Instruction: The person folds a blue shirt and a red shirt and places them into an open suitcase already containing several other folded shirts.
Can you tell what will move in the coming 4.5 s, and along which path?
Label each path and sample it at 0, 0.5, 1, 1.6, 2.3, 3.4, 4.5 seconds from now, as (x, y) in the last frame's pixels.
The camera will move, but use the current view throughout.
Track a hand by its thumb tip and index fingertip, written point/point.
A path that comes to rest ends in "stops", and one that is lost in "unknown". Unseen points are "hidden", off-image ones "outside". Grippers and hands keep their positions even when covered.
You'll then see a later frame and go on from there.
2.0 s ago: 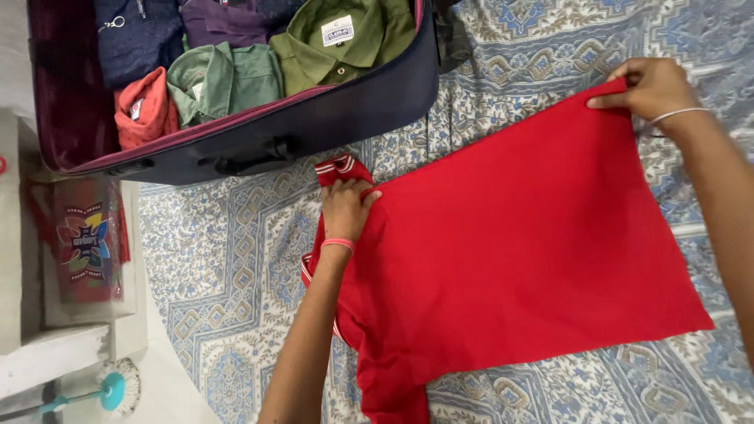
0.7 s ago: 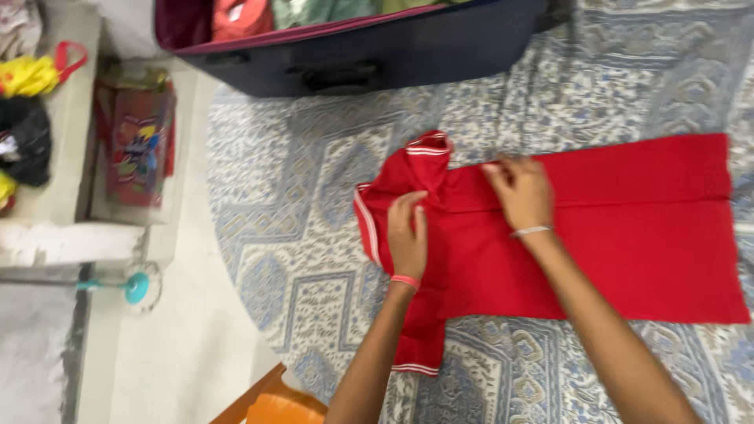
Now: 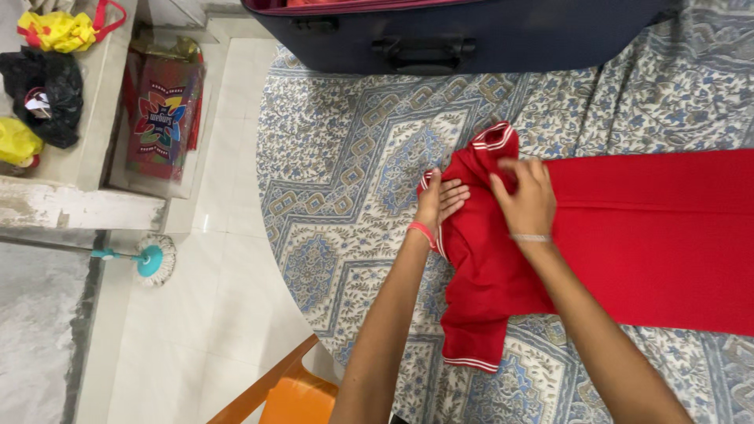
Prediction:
red polo shirt: (595, 241) (594, 236) (608, 237) (642, 240) (643, 248) (634, 212) (618, 211)
left hand: (434, 169)/(460, 181) (435, 161)/(458, 179) (450, 169)/(450, 173) (487, 267)/(472, 251) (494, 284)/(488, 254) (523, 257)/(524, 247) (466, 283)/(464, 254)
right hand: (495, 178)/(504, 168) (506, 237)/(511, 230) (484, 255)/(496, 215) (516, 275)/(522, 267) (530, 274)/(534, 270) outside (538, 205)/(530, 212)

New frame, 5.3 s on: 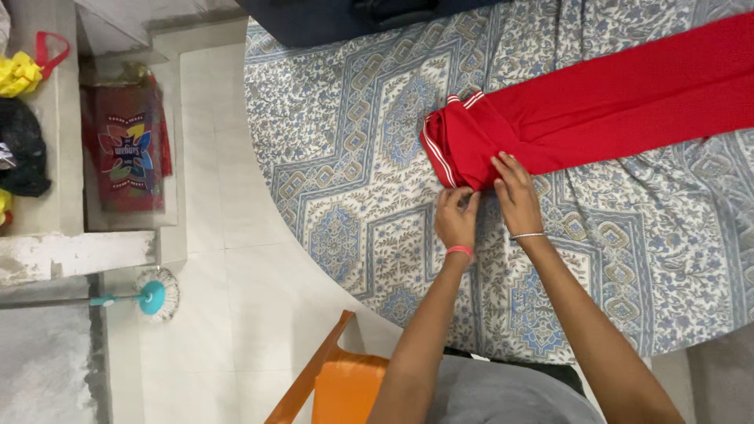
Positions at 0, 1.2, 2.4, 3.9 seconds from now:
red polo shirt: (601, 106) (611, 102) (604, 106) (652, 100)
left hand: (479, 194)/(471, 193) (452, 116)/(443, 111) (454, 121)/(436, 117) (672, 25)/(654, 33)
right hand: (498, 180)/(496, 160) (476, 115)/(473, 96) (473, 169)/(482, 133) (716, 131)/(704, 116)

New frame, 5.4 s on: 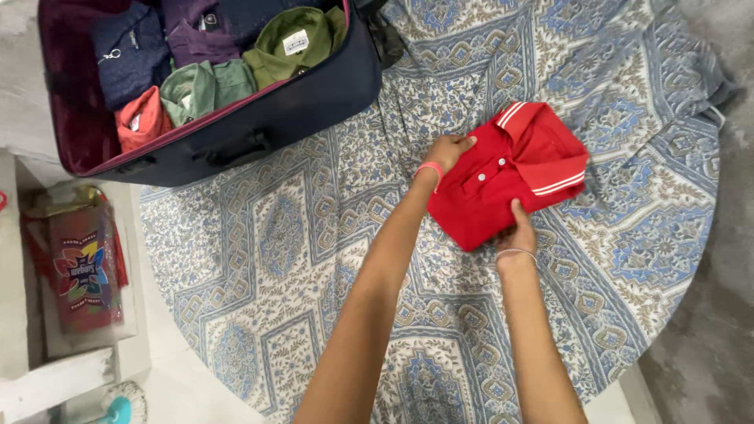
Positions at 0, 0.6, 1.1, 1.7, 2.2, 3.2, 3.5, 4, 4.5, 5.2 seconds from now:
red polo shirt: (507, 174) (490, 204) (473, 224) (471, 224) (466, 236) (243, 213) (182, 151) (195, 104) (197, 139) (198, 135)
left hand: (475, 140)/(466, 140) (442, 186)/(442, 179) (424, 254)/(423, 242) (442, 233)/(422, 215) (422, 241)/(422, 232) (176, 214)/(207, 196) (107, 142)/(143, 129) (168, 59)/(182, 49) (186, 99)/(192, 89) (111, 104)/(98, 79)
right hand: (516, 201)/(512, 201) (531, 225)/(535, 205) (523, 257)/(519, 242) (498, 226)/(515, 206) (503, 230)/(499, 218) (271, 210)/(283, 191) (203, 152)/(217, 131) (184, 126)/(204, 118) (189, 148)/(175, 109) (192, 123)/(192, 105)

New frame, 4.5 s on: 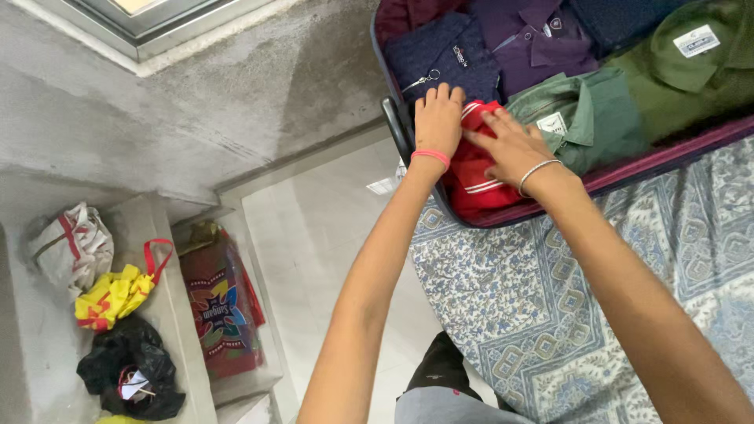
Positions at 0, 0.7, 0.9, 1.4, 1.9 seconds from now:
left hand: (454, 115)/(456, 102) (423, 130)/(410, 100) (417, 119)/(406, 104) (390, 117)/(388, 120) (413, 112)/(403, 96)
right hand: (490, 174)/(473, 128) (467, 143)/(462, 122) (443, 159)/(435, 156) (420, 154)/(421, 136) (455, 115)/(445, 120)

